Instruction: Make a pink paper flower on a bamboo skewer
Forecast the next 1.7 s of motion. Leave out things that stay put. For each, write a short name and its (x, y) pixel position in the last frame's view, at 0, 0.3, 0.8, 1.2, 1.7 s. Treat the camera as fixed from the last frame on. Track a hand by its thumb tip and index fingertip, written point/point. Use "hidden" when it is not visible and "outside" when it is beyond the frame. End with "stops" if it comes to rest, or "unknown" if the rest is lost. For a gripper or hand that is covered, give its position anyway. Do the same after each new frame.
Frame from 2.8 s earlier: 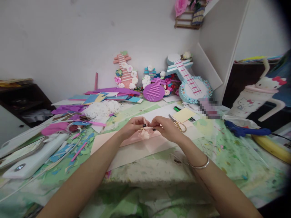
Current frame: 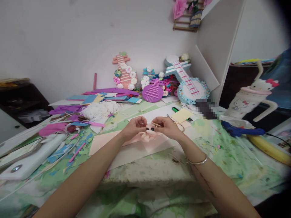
thin bamboo skewer: (156, 124) (156, 124) (151, 119) (148, 123) (149, 124)
right hand: (152, 129)/(152, 126) (153, 129)/(153, 128) (153, 124)/(148, 117) (155, 124)/(148, 121) (155, 124)/(147, 123)

